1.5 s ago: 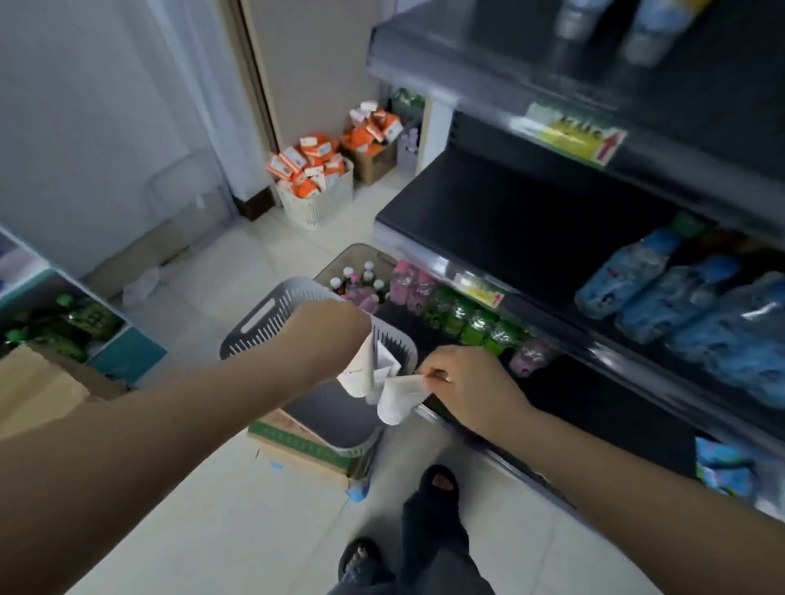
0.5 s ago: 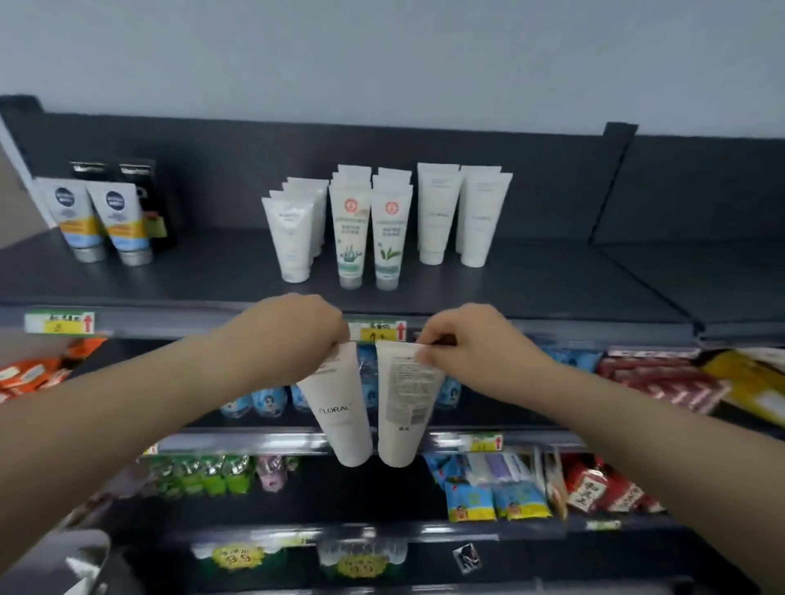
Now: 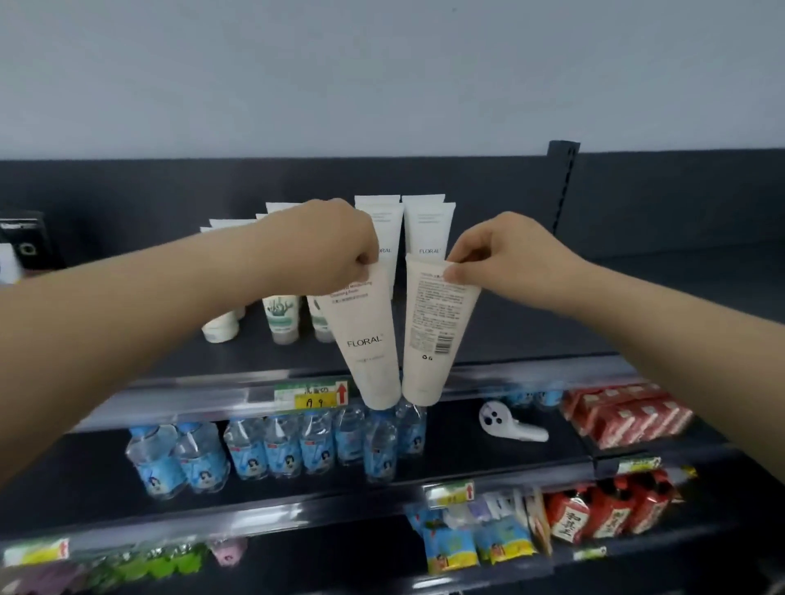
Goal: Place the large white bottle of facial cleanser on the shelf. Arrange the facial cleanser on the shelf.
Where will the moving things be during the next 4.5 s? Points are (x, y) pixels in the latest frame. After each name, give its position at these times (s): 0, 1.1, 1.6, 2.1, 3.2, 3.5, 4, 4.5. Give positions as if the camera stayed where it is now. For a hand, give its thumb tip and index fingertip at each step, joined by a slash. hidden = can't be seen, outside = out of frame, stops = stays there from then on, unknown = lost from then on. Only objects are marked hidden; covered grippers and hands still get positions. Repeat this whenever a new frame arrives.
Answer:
white FLORAL cleanser tube: (365, 341) (379, 256) (378, 253) (387, 253) (396, 255) (397, 253) hidden hidden
white FLORAL cleanser tube: (435, 331) (436, 261) (437, 262) (439, 262) (437, 258) (437, 258) hidden hidden
left hand: (356, 262)/(349, 275) (395, 212)/(391, 213) (396, 212)/(387, 202) (398, 212)/(388, 205) (389, 219)/(388, 209) (356, 209)/(355, 194) (45, 324)/(29, 270) outside
right hand: (442, 275)/(442, 278) (453, 211)/(450, 216) (448, 199)/(458, 216) (444, 216)/(439, 217) (428, 196)/(420, 198) (378, 202)/(359, 191) (95, 308)/(35, 270) outside

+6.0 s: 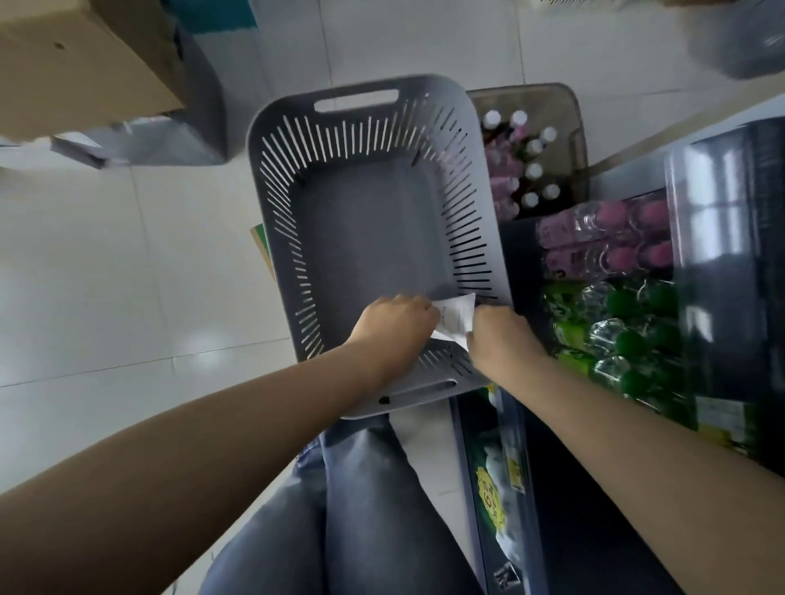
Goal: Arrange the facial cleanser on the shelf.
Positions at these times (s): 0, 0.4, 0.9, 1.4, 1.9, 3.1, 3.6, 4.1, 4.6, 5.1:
white FLORAL oil control cleanser tube: (442, 331) (440, 328) (397, 326) (390, 437) hidden hidden hidden hidden hidden hidden
white FLORAL moisturizing cleanser tube: (456, 313) (451, 309) (452, 318) (539, 479) hidden hidden hidden hidden hidden hidden
left hand: (411, 328)/(431, 316) (410, 322)/(424, 319) (378, 308)/(386, 317) (416, 399)/(400, 390) unknown
right hand: (479, 336)/(478, 329) (483, 330)/(477, 317) (491, 336)/(489, 333) (631, 522)/(628, 563) unknown

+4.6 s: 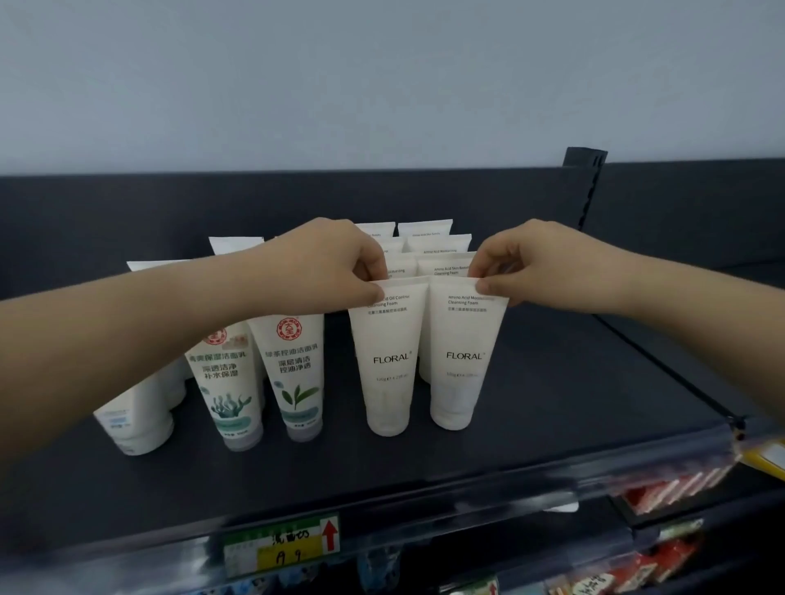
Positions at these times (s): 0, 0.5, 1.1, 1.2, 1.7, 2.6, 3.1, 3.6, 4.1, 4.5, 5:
white FLORAL cleanser tube: (402, 265) (402, 265) (402, 265) (402, 265) (402, 265) (391, 272) (388, 273) (381, 274) (389, 276) stops
left hand: (386, 290)/(388, 288) (397, 212)/(385, 237) (368, 232)/(370, 226) (365, 235)/(366, 232) (359, 235)/(363, 234) (396, 266)/(389, 257) (386, 282)/(385, 274) (381, 280)/(384, 273) (412, 249)/(408, 251) (403, 339)/(402, 311) (402, 333)/(399, 311)
right hand: (474, 285)/(468, 287) (482, 211)/(477, 213) (433, 228)/(422, 217) (432, 232)/(425, 230) (428, 233)/(424, 235) (448, 265)/(437, 256) (453, 282)/(462, 277) (452, 281)/(462, 278) (460, 263)/(450, 261) (466, 332)/(475, 318) (477, 324)/(488, 310)

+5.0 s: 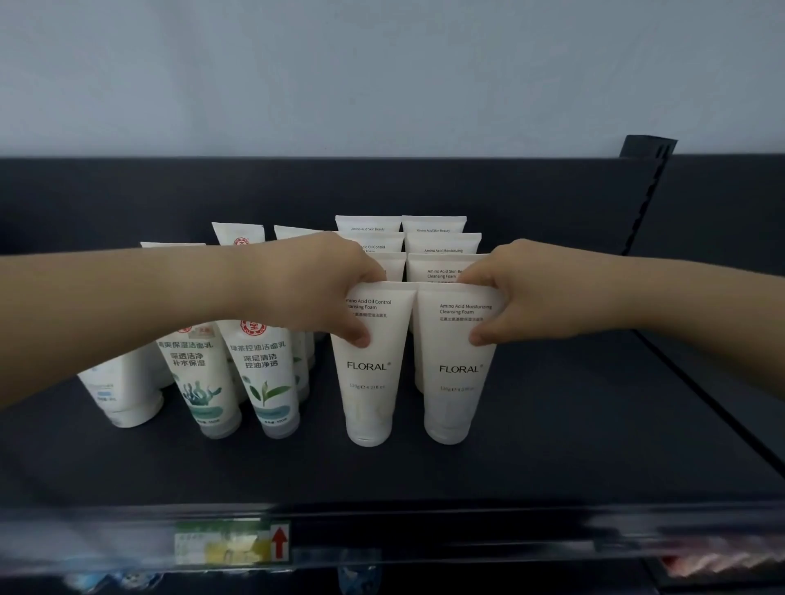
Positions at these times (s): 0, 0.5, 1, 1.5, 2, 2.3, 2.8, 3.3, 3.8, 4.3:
white cleanser tube with red logo: (297, 232) (297, 232) (297, 232) (297, 232) (297, 232) (286, 240) (276, 237) (260, 234) (247, 233) (195, 228)
left hand: (376, 339)/(379, 315) (375, 339)/(382, 313) (383, 294)/(385, 281) (209, 209)/(221, 198) (211, 220)/(224, 202) (238, 237)/(252, 230) (248, 244)/(252, 246) (247, 244)/(249, 245) (247, 245)/(254, 241) (240, 238)/(252, 229)
right hand: (462, 338)/(479, 322) (470, 338)/(486, 323) (443, 290)/(423, 270) (342, 213)/(332, 204) (277, 217)/(273, 207) (285, 253)/(296, 234) (292, 250)/(304, 239) (289, 248)/(295, 235) (291, 248)/(296, 237) (281, 222)/(278, 205)

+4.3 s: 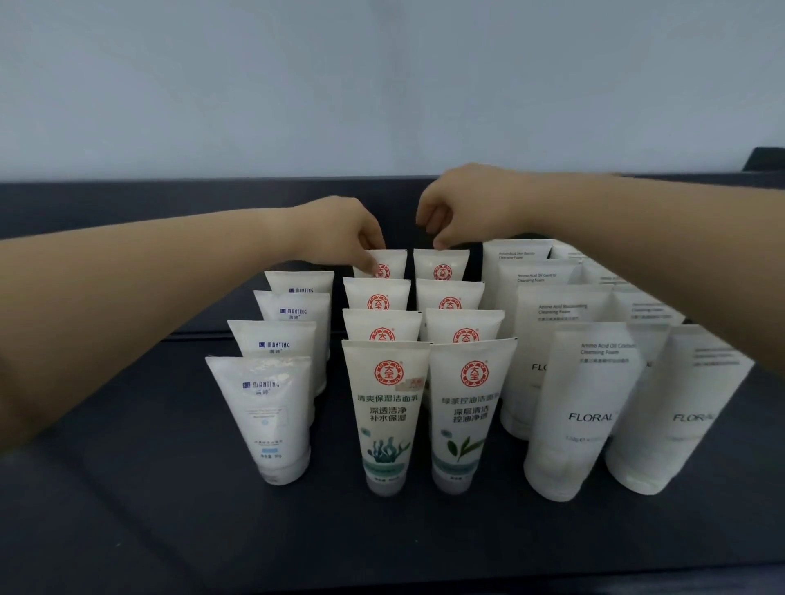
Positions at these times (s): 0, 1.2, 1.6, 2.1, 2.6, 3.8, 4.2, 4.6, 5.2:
white cleanser tube with red logo: (381, 326) (381, 326) (381, 326) (381, 326) (381, 326) (389, 315) (397, 310) stops
white cleanser tube with red logo: (464, 326) (464, 326) (464, 326) (464, 326) (464, 326) (447, 317) (432, 326) stops
white cleanser tube with red logo: (449, 296) (441, 293) (441, 291) (438, 290) (432, 294) (432, 294) hidden hidden hidden
left hand: (380, 266)/(382, 254) (386, 308)/(371, 305) (385, 304)/(377, 299) (386, 303)/(380, 295) (421, 300)/(409, 297) (390, 322)/(375, 312) (398, 272)/(405, 269) (402, 408)/(395, 373) (394, 392)/(386, 369)
right hand: (433, 248)/(419, 228) (439, 302)/(460, 297) (440, 301)/(461, 293) (443, 307)/(464, 294) (439, 311)/(441, 300) (448, 332)/(474, 315) (425, 296)/(439, 297) (442, 395)/(445, 367) (446, 380)/(468, 361)

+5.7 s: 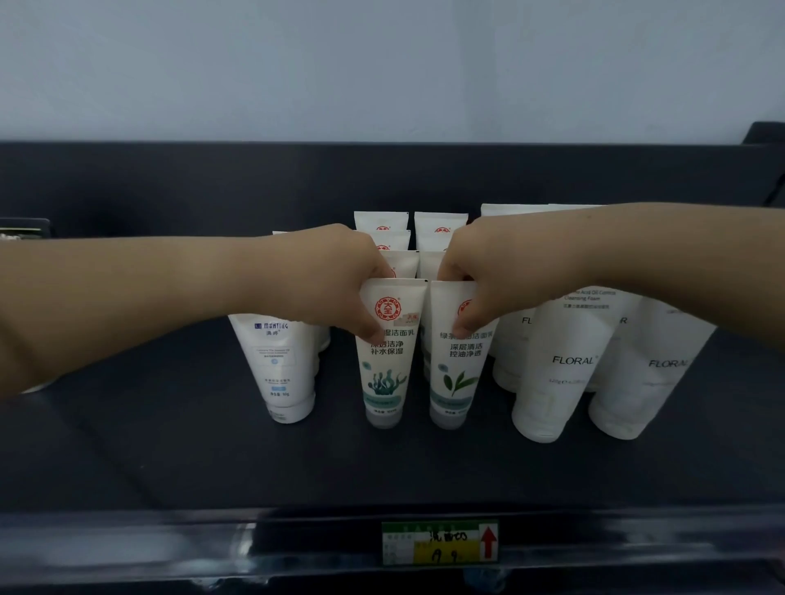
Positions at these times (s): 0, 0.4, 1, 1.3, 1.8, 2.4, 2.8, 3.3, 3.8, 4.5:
left hand: (391, 336)/(391, 314) (387, 322)/(388, 296) (224, 205)/(224, 223) (79, 222)/(95, 243) outside (208, 333)/(217, 316) (280, 336)/(282, 315) (290, 338)/(290, 326) (291, 334)/(287, 323) (290, 332)/(293, 318)
right hand: (442, 330)/(450, 313) (438, 322)/(437, 306) (367, 262)/(362, 236) (319, 289)/(308, 269) (333, 539)/(323, 505) (282, 243)/(277, 234) (294, 255)/(289, 240) (300, 262)/(296, 249) stops

